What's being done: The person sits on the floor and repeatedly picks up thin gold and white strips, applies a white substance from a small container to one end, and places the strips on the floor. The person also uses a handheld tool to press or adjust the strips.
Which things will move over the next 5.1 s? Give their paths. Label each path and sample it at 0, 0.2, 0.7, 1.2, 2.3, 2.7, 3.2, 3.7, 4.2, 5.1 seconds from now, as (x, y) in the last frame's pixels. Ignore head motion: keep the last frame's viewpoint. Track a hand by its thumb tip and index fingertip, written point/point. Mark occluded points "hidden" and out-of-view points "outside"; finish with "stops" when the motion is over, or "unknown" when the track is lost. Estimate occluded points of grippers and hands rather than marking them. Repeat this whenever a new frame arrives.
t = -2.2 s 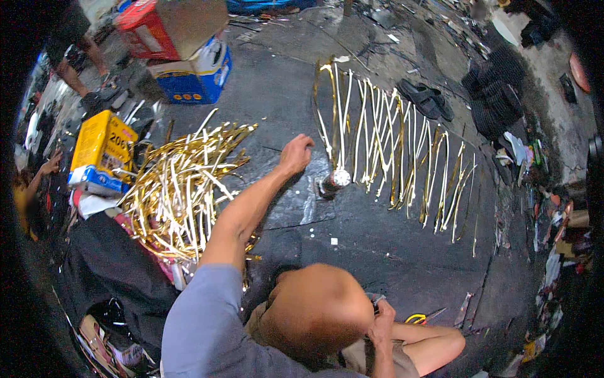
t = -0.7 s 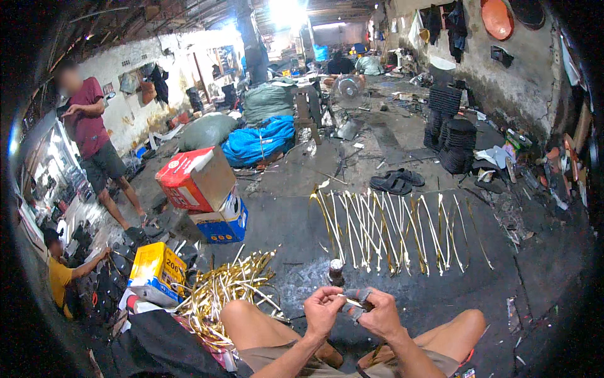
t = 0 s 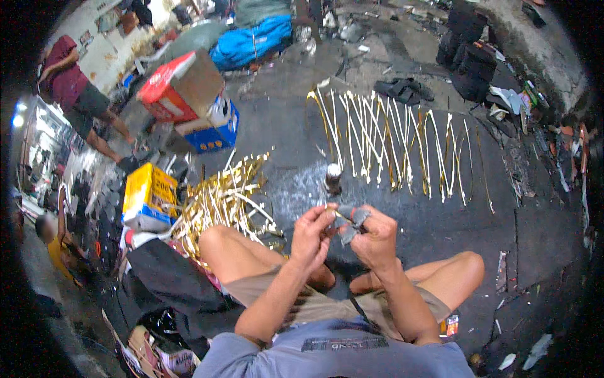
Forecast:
gold and white strip: (342, 215) (339, 216) (311, 213) (317, 198) (317, 198) (317, 198) (317, 198) (317, 198) (317, 198) hidden
gold and white strip: hidden hidden (326, 133) (326, 133) (354, 228) (355, 225) (327, 213) (324, 235) (342, 233) (342, 233)
gold and white strip: hidden hidden hidden hidden hidden hidden (329, 127) (329, 127) (333, 119) (347, 100)
left hand: (329, 213)/(334, 206) (327, 211)/(327, 210) (259, 152)/(260, 156) (308, 163)/(304, 152) (349, 218)/(345, 212) (342, 220)/(347, 215) (292, 166)/(294, 167) (282, 174)/(282, 178) (345, 174)/(347, 165) (360, 111)/(360, 107)
right hand: (342, 227)/(352, 220) (340, 230)/(348, 222) (364, 275)/(368, 269) (368, 287)/(371, 282) (349, 234)/(356, 222) (354, 235)/(359, 225) (356, 258)/(361, 251) (371, 299)/(374, 295) (370, 288)/(373, 284) (385, 209)/(406, 190)

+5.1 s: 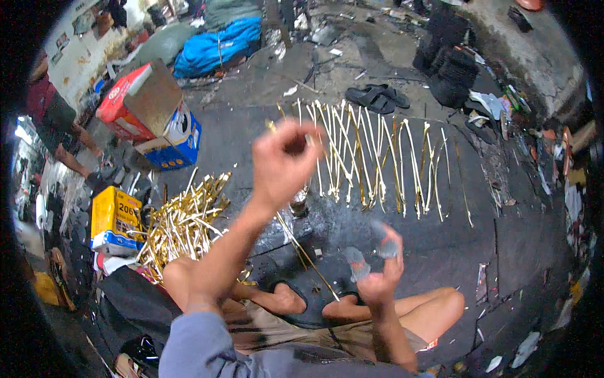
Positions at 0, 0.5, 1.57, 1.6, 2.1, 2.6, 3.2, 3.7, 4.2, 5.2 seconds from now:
gold and white strip: (297, 135) (340, 295) (291, 256) (295, 258) (295, 266) (303, 260) hidden hidden hidden hidden
gold and white strip: (286, 140) (286, 140) (286, 140) (286, 140) (286, 140) (287, 144) (271, 161) (309, 267) (307, 268) (286, 263)
left hand: (317, 142)/(318, 136) (321, 265)/(321, 254) (252, 189)/(254, 193) (248, 187)/(250, 192) (252, 203)/(248, 207) (303, 203)/(302, 191) (289, 193)/(286, 192) (288, 267)/(289, 266) (285, 271)/(289, 268) (242, 197)/(241, 201)
right hand: (349, 252)/(373, 231) (327, 289)/(336, 275) (339, 312)/(342, 305) (341, 314)/(344, 309) (348, 326)/(354, 327) (351, 317)/(353, 314) (317, 253)/(333, 225) (301, 295)/(309, 283) (300, 297)/(309, 288) (344, 330)/(351, 328)

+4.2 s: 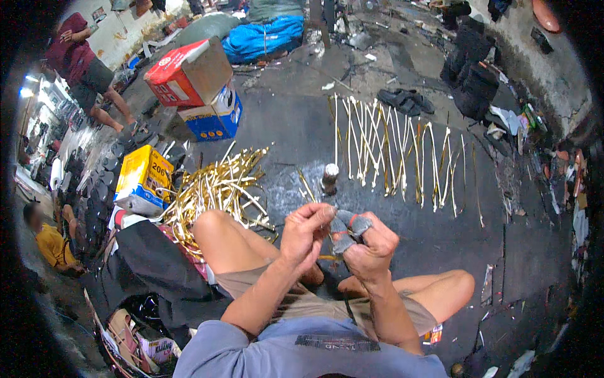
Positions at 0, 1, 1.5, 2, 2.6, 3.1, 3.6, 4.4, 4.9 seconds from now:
gold and white strip: (340, 223) (312, 234) (327, 235) hidden hidden hidden hidden hidden hidden
gold and white strip: (336, 129) (336, 129) (336, 129) (359, 125) (374, 230) (355, 220) (326, 224) (334, 235) hidden
left hand: (327, 211)/(330, 209) (279, 172)/(276, 175) (334, 176)/(339, 175) (368, 116)/(369, 113) (366, 216)/(364, 210) (346, 202)/(348, 201) (282, 152)/(282, 154) (339, 184)/(334, 173) (353, 154)/(355, 149)
right hand: (337, 235)/(347, 224) (361, 298)/(367, 298) (364, 296)/(368, 290) (387, 226)/(399, 212) (367, 239)/(376, 228) (360, 241)/(367, 234) (365, 294)/(369, 293) (370, 290)/(374, 288) (377, 203)/(388, 185)

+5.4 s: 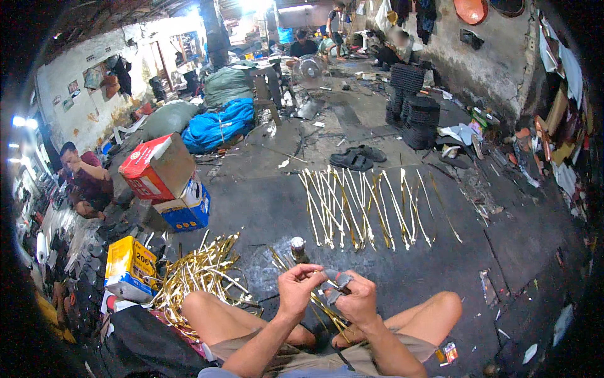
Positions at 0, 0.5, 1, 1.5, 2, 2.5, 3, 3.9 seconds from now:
gold and white strip: (332, 284) (327, 289) (298, 283) (306, 299) (303, 291) (303, 291) hidden hidden
gold and white strip: hidden hidden (309, 210) (309, 210) (309, 210) (314, 206) (362, 206) (350, 277)
left hand: (322, 273)/(320, 268) (312, 278)/(314, 276) (260, 240)/(261, 238) (251, 235)/(253, 238) (287, 231)/(287, 220) (310, 240)/(317, 237) (365, 199)/(365, 190) (346, 267)/(345, 265)
right hand: (328, 292)/(331, 279) (325, 299)/(329, 287) (337, 330)/(345, 327) (370, 352)/(378, 347) (360, 332)/(363, 330) (360, 328)/(362, 325) (399, 246)/(409, 232) (347, 291)/(352, 263)

